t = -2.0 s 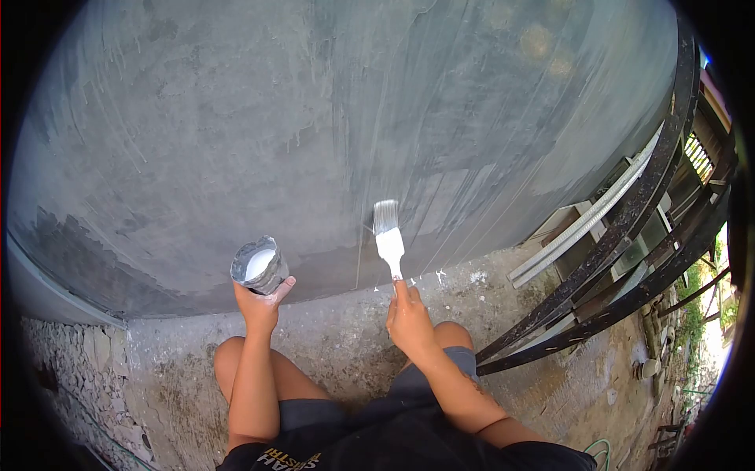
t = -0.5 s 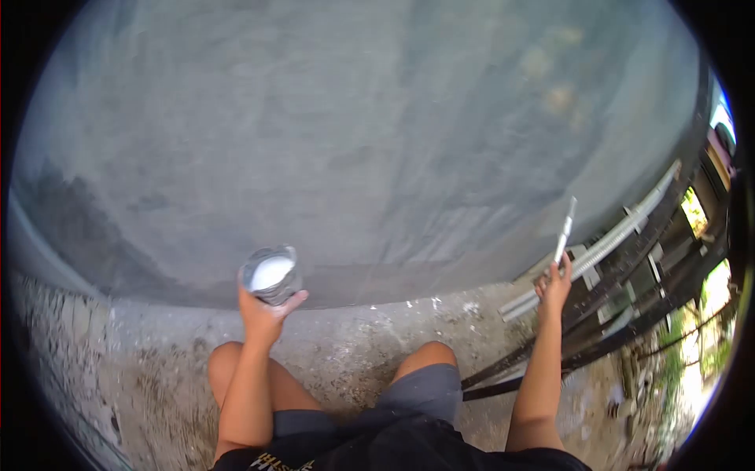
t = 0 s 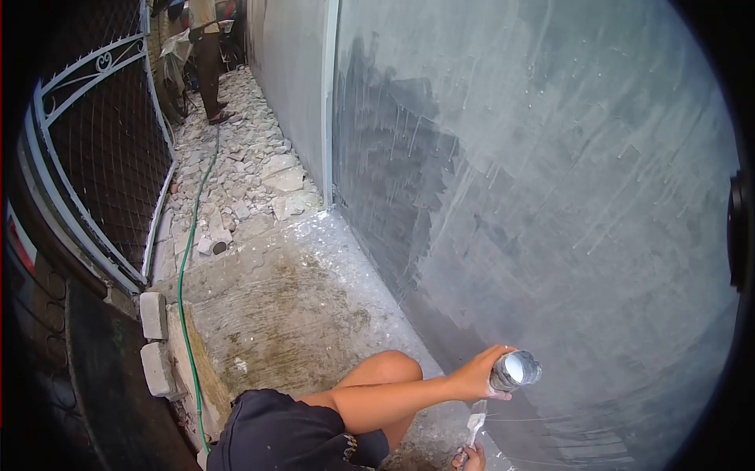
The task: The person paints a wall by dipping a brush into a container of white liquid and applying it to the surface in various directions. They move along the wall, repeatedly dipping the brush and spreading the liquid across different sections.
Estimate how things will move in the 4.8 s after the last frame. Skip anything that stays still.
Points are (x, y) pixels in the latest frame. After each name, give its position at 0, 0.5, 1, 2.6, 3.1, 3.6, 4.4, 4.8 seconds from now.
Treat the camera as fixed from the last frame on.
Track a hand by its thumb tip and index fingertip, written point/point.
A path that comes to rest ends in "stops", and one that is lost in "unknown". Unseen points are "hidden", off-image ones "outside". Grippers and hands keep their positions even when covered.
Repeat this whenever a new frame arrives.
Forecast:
plastic cup of white liquid: (514, 371) (458, 426) hidden hidden hidden hidden outside outside
paint-stained flat paintbrush: (473, 434) outside hidden outside hidden hidden outside outside
left hand: (509, 397)/(517, 350) (450, 454)/(464, 386) unknown
right hand: (462, 450)/(459, 447) (524, 404)/(538, 377) unknown

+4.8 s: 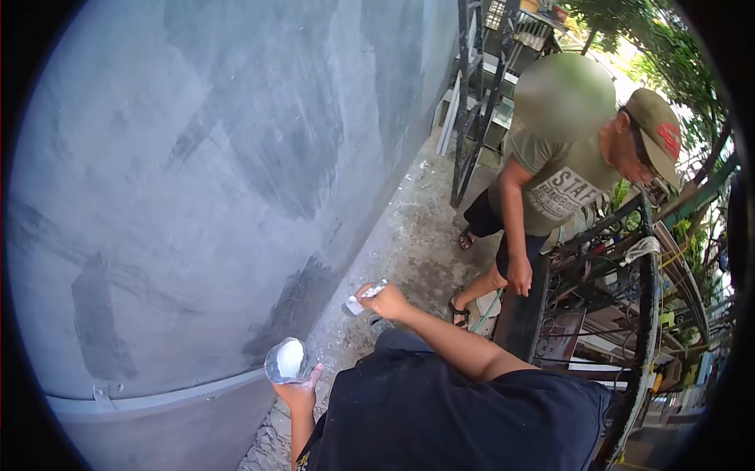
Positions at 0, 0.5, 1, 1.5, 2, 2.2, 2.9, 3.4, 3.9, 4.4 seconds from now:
plastic cup of white liquid: (289, 361) (273, 329) (240, 304) (224, 334) (239, 373) (237, 395) (270, 427) (282, 436) (276, 424) (272, 421)
paint-stained flat paintbrush: (367, 296) (374, 263) (358, 268) (338, 273) (312, 280) (251, 288) (246, 429) (245, 425) (241, 391) (237, 385)
left hand: (320, 366)/(283, 349) (302, 324)/(270, 323) (262, 288)/(221, 307) (243, 313)/(214, 342) (256, 355)/(226, 381) (258, 380)/(224, 402) (290, 420)/(246, 429) (302, 429)/(261, 437) (295, 416)/(255, 426) (292, 414)/(250, 422)
right hand: (361, 302)/(359, 298) (371, 260)/(374, 261) (357, 232)/(360, 226) (339, 254)/(338, 255) (314, 283)/(313, 279) (258, 288)/(255, 283) (252, 428)/(244, 425) (245, 424)/(241, 419) (240, 390)/(231, 379) (240, 388)/(235, 381)

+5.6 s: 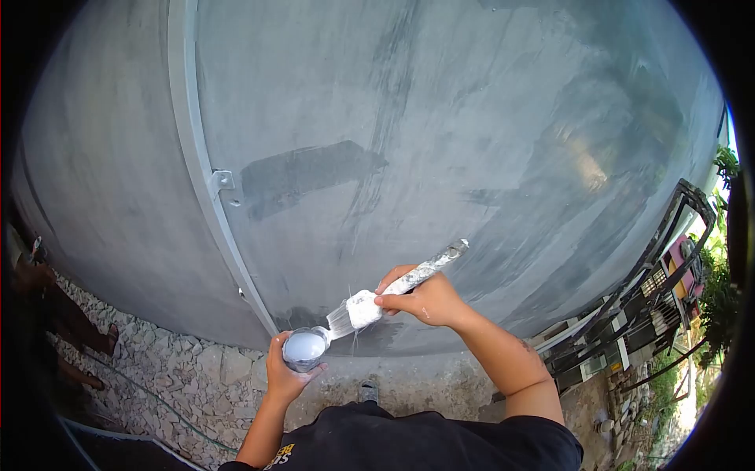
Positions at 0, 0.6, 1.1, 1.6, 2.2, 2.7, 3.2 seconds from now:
paint-stained flat paintbrush: (389, 292) (609, 32) (450, 267) outside (470, 262) (645, 8) (537, 207)
left hand: (324, 367)/(291, 336) (313, 370)/(276, 341) (318, 373)/(282, 343) (322, 376)/(286, 348) (319, 374)/(292, 345) (328, 377)/(303, 349) (327, 382)/(306, 353)
right hand: (378, 301)/(381, 295) (593, 39)/(591, 32) (461, 264)/(466, 264) outside (480, 257)/(478, 255) (631, 8)/(631, 5) (545, 203)/(536, 202)

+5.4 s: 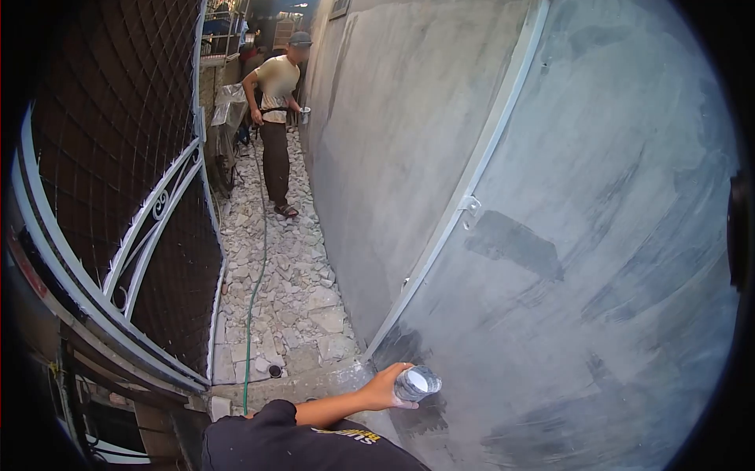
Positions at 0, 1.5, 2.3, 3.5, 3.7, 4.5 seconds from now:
plastic cup of white liquid: (415, 384) (407, 370) (409, 370) (436, 350) (442, 359) (479, 410)
paint-stained flat paintbrush: hidden (695, 337) (693, 305) (641, 391) (644, 421) outside
left hand: (417, 405)/(413, 366) (403, 394)/(408, 358) (406, 394)/(411, 356) (432, 375)/(440, 338) (432, 382)/(451, 349) (456, 420)/(493, 416)

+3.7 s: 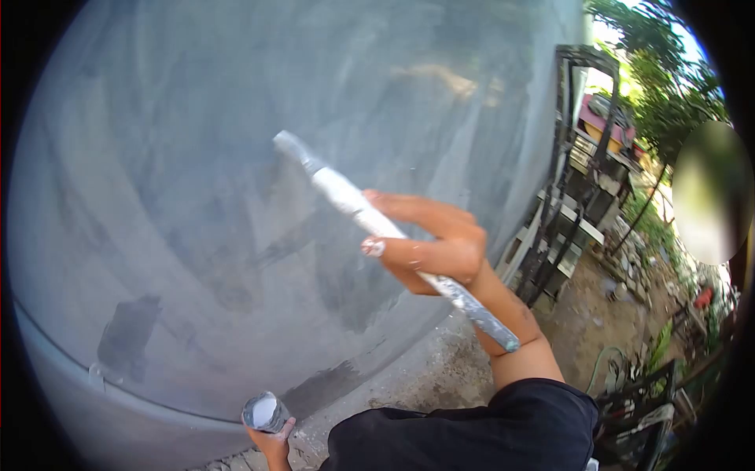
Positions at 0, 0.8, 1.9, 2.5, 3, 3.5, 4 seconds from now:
plastic cup of white liquid: (265, 413) (320, 362) (295, 384) (295, 389) (303, 386) (374, 377) (474, 369)
paint-stained flat paintbrush: (377, 224) (439, 297) (340, 324) (291, 284) (383, 368) (477, 388) (538, 388)
left hand: (294, 421)/(253, 403) (335, 383)/(327, 344) (315, 401)/(289, 368) (314, 408)/(290, 375) (320, 406)/(300, 373) (382, 399)/(372, 364) (475, 391)/(479, 355)
right hand: (374, 243)/(371, 244) (419, 301)/(421, 296) (349, 341)/(341, 338) (292, 308)/(282, 310) (377, 377)/(377, 377) (463, 390)/(466, 388) (529, 386)/(530, 382)

